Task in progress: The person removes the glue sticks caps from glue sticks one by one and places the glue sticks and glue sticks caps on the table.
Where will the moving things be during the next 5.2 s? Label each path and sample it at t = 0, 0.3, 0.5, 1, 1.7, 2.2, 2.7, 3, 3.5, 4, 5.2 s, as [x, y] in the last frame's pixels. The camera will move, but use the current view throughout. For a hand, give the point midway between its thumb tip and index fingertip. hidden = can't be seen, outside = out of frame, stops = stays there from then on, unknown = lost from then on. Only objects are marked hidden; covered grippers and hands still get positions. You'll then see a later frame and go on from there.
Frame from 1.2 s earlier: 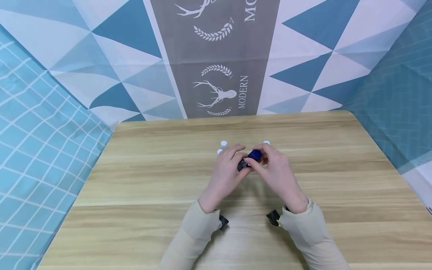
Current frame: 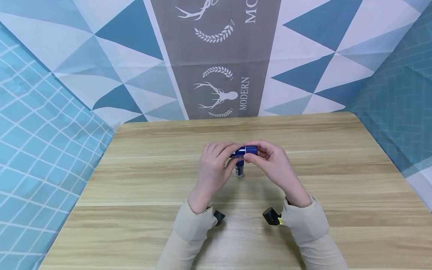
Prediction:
dark blue glue stick: [237, 152] [236, 153] [237, 153] [236, 154] [234, 154] [232, 154] [228, 150] [220, 146] [211, 144] [207, 147] [205, 155]
dark blue glue stick cap: [252, 150] [252, 152] [251, 151] [252, 152] [253, 152] [253, 152] [258, 149] [263, 146] [275, 141] [285, 139] [285, 155]
left hand: [238, 151] [238, 153] [238, 153] [237, 154] [236, 154] [234, 153] [227, 149] [221, 145] [210, 142] [204, 145] [201, 152]
right hand: [241, 151] [241, 152] [241, 152] [242, 153] [242, 153] [244, 153] [249, 150] [253, 147] [266, 141] [278, 139] [281, 157]

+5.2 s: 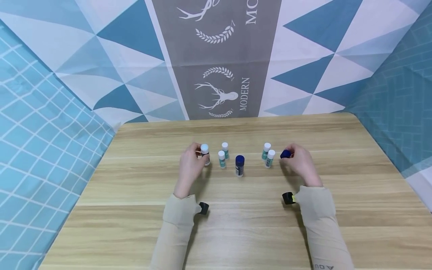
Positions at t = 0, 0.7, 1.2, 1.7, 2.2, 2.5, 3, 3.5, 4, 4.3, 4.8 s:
dark blue glue stick: [240, 170] [240, 170] [240, 170] [240, 170] [240, 170] [240, 170] [240, 170] [239, 168] [238, 168] [239, 168] [237, 161]
dark blue glue stick cap: [240, 160] [240, 160] [240, 160] [240, 160] [240, 160] [240, 160] [240, 160] [239, 159] [240, 160] [242, 159] [249, 153]
left hand: [202, 152] [202, 154] [202, 154] [201, 154] [201, 147] [208, 146] [231, 162] [237, 169] [237, 169] [238, 169] [239, 161]
right hand: [281, 157] [281, 161] [280, 162] [280, 163] [283, 154] [280, 145] [249, 152] [236, 158] [234, 161] [236, 162] [242, 155]

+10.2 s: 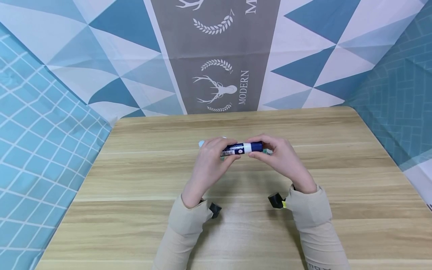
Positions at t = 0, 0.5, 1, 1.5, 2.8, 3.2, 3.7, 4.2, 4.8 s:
dark blue glue stick: [235, 149] [229, 146] [220, 141] [205, 137] [191, 142] [190, 144] [192, 148] [194, 153] [193, 156]
dark blue glue stick cap: [257, 146] [263, 143] [269, 140] [282, 136] [296, 137] [299, 138] [298, 142] [298, 149] [296, 158]
left hand: [235, 150] [229, 146] [220, 142] [203, 136] [185, 142] [184, 145] [186, 149] [187, 153] [187, 155]
right hand: [245, 149] [250, 145] [257, 142] [270, 137] [285, 137] [290, 139] [293, 142] [295, 149] [294, 160]

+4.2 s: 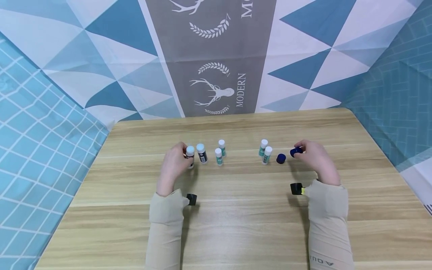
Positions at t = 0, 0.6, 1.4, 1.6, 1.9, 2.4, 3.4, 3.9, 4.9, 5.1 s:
dark blue glue stick cap: [296, 151] [293, 160] [292, 162] stops
left hand: [185, 156] [184, 158] [184, 159] [184, 159] [184, 159] [185, 159] [188, 145] [207, 153] [216, 163] [218, 163]
right hand: [292, 151] [292, 162] [289, 166] [289, 166] [289, 166] [290, 163] [265, 140] [253, 143] [220, 154] [218, 156]

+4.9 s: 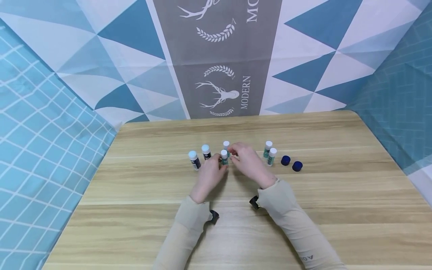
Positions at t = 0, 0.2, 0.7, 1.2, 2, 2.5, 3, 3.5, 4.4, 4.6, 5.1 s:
teal glue stick: [224, 160] [226, 161] [229, 164] [228, 161] [232, 151] [235, 147] stops
white glue stick cap: [224, 153] [227, 155] [231, 158] [236, 155] [244, 150] [248, 146] stops
left hand: [221, 163] [222, 164] [226, 166] [226, 162] [229, 152] [233, 148] stops
right hand: [225, 155] [223, 157] [227, 159] [235, 156] [241, 150] [242, 147] stops

